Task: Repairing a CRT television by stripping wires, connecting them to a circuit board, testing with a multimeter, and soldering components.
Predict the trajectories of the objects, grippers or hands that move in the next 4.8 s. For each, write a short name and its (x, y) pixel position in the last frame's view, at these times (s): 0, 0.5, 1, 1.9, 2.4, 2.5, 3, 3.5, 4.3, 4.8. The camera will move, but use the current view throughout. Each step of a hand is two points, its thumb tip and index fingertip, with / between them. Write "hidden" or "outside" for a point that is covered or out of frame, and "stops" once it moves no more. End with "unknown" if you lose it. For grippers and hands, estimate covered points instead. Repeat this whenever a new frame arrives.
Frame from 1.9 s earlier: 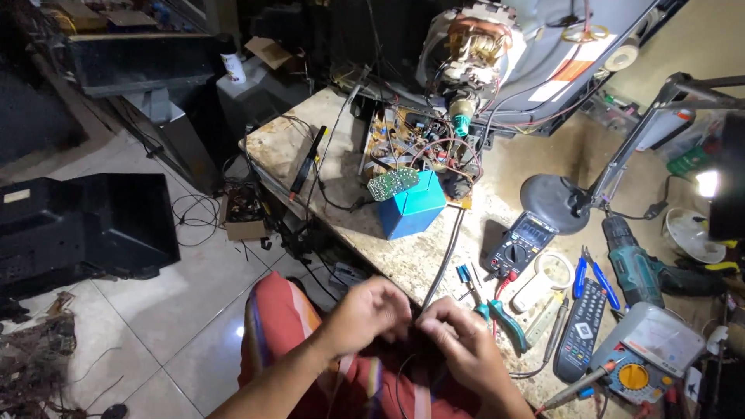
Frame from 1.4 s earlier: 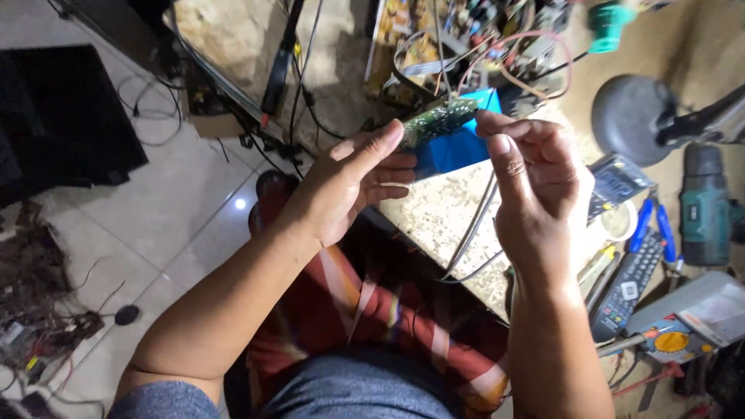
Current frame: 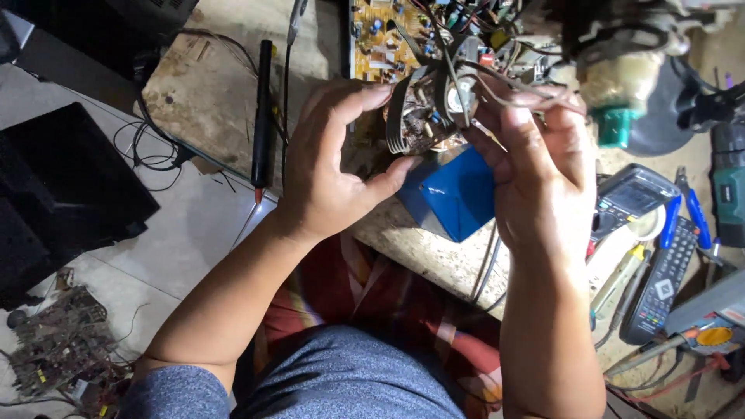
small green circuit board with ribbon cables: (428, 114) (439, 108) (434, 117) (424, 139) (401, 151) (398, 152) (420, 135) (411, 132) stops
tiny black electronic component: hidden hidden hidden hidden hidden hidden hidden (413, 158) (400, 163) (402, 169)
left hand: (409, 151)/(382, 92) (416, 159)/(385, 104) (417, 170)/(385, 125) (396, 192)/(350, 135) (403, 197)/(346, 150) (401, 196)/(359, 142) (399, 167)/(399, 126) (387, 184)/(375, 173) (383, 181)/(400, 142) (385, 196)/(389, 149)
right hand: (513, 116)/(514, 97) (452, 202)/(453, 160) (426, 201)/(426, 194) (452, 171)/(448, 162) (425, 155)/(422, 152) (423, 158)/(425, 149) (456, 153)/(452, 154) (429, 169)/(426, 162) (415, 168)/(420, 162) (413, 168)/(415, 164)

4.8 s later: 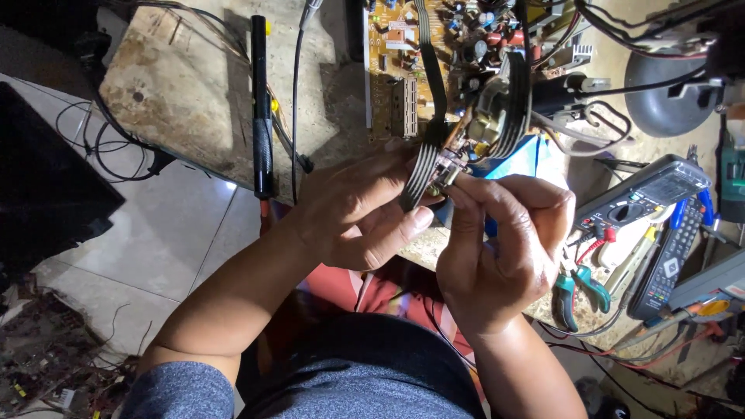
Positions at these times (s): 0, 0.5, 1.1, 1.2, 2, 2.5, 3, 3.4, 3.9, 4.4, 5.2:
small green circuit board with ribbon cables: (462, 140) (463, 140) (460, 147) (460, 148) (454, 147) (449, 147) (450, 148) (450, 144) (457, 170) (464, 162) (434, 138)
left hand: (423, 211)/(430, 160) (424, 212)/(430, 157) (424, 209)/(422, 155) (426, 211)/(428, 154) (428, 216)/(432, 157) (419, 207)/(430, 154) (424, 209)/(419, 197) (410, 198)/(422, 151) (442, 228)/(387, 171) (441, 231)/(397, 172) (383, 194)/(350, 91)
right hand: (466, 186)/(467, 180) (469, 181)/(481, 186) (488, 191)/(483, 184) (485, 189)/(482, 183) (471, 184)/(467, 186) (469, 199)/(468, 193) (464, 199)/(461, 187) (464, 204)/(458, 183) (496, 201)/(529, 177) (497, 189)/(517, 185) (472, 250)/(545, 257)

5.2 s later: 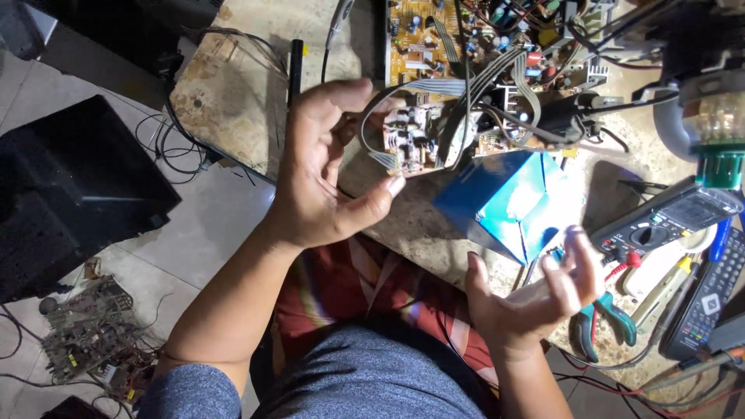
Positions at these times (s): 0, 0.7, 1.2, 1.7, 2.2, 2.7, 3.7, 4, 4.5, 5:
small green circuit board with ribbon cables: (433, 137) (474, 185) (497, 187) (500, 185) (494, 189) (492, 186) (494, 184) (493, 185) (491, 187) (488, 192)
blue cardboard box: (503, 205) (505, 199) (510, 231) (515, 224) (505, 211) (497, 212) stops
left hand: (387, 187)/(361, 95) (448, 228)/(438, 187) (462, 234)/(453, 205) (469, 228)/(454, 207) (461, 235)/(448, 213) (465, 226)/(434, 206) (474, 225)/(448, 174) (474, 224)/(450, 178) (473, 222)/(453, 185) (471, 230)/(451, 203)
right hand: (480, 256)/(547, 263) (450, 243)/(520, 216) (541, 205)/(562, 176) (494, 279)/(570, 163) (494, 239)/(553, 188) (542, 191)/(537, 192) (536, 189)/(534, 189) (535, 187)/(532, 189) (541, 193)/(534, 188) (412, 323)/(409, 306)

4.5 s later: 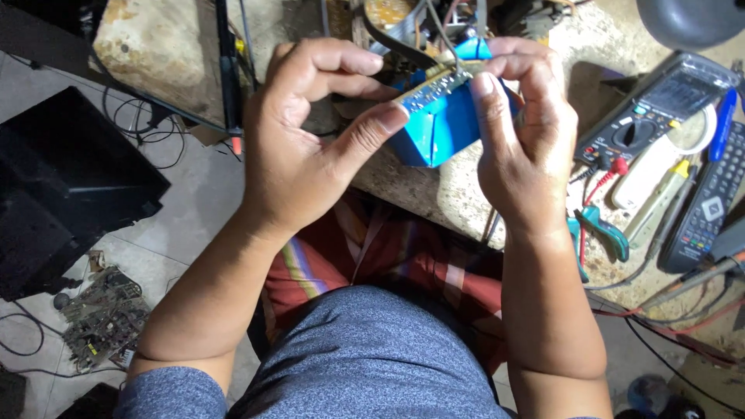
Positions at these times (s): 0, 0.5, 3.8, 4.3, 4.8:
small green circuit board with ribbon cables: (438, 86) (428, 86) (409, 79) (409, 79) (419, 87)
thin solder wire: hidden (369, 270) hidden (391, 266) (365, 278)
left hand: (401, 109)/(371, 66) (397, 118)/(373, 90) unknown
right hand: (486, 75)/(481, 74) (393, 266)/(390, 252) outside unknown

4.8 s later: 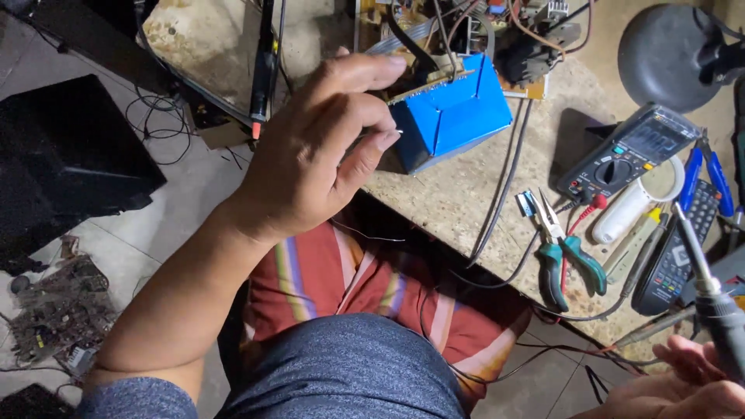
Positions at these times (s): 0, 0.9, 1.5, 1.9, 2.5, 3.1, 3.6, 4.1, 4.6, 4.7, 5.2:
small green circuit board with ribbon cables: (428, 84) (432, 93) (436, 96) (435, 112) (431, 111) (437, 115) (445, 112) stops
soldering iron: (716, 305) (618, 255) (565, 231) (559, 235) (526, 162) (527, 152) (533, 158) (533, 153) (535, 144) stops
thin solder wire: (361, 230) (353, 199) (356, 184) (359, 196) (367, 210) (369, 206) (373, 208) (371, 213) stops
left hand: (392, 133)/(386, 127) (386, 113)/(387, 105) (386, 110)/(380, 105) (393, 153)/(399, 133) (395, 169)/(401, 147) (396, 173)/(401, 151) (395, 172)/(404, 152) (400, 175)/(402, 150) (392, 173)/(402, 161) (392, 174)/(403, 161) (396, 171)/(383, 163)
right hand: (729, 395)/(705, 343) (605, 315)/(633, 304) (566, 272)/(597, 254) (558, 286)/(588, 272) (416, 190)/(470, 218) (415, 179)/(467, 207) (418, 186)/(472, 213) (419, 179)/(475, 209) (422, 180)/(479, 206) (422, 177)/(481, 203) (427, 173)/(484, 197)

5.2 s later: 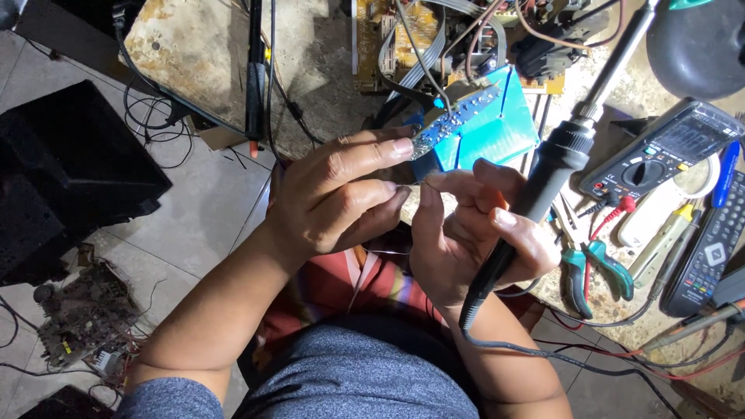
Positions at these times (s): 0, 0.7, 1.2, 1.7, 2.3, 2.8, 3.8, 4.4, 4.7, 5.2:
soldering iron: (559, 161) (605, 251) (566, 249) (533, 192) (542, 196) (665, 252) (571, 192) (565, 191) stops
thin solder wire: (382, 250) (381, 251) (382, 248) (395, 239) (392, 238) (390, 251) (390, 245) stops
left hand: (406, 198)/(391, 190) (397, 182)/(380, 188) (403, 183)/(392, 183) (424, 204)/(412, 189) (416, 207)/(412, 187) (414, 192)/(406, 187) (413, 179)/(400, 179) (413, 180)/(401, 177) stops
right hand: (439, 194)/(505, 227) (629, 296)/(642, 257) (578, 289)/(594, 258) (442, 227)/(488, 245) (469, 242)/(505, 241) (650, 310)/(695, 264) (596, 207)/(612, 189) (586, 206)/(605, 186) stops

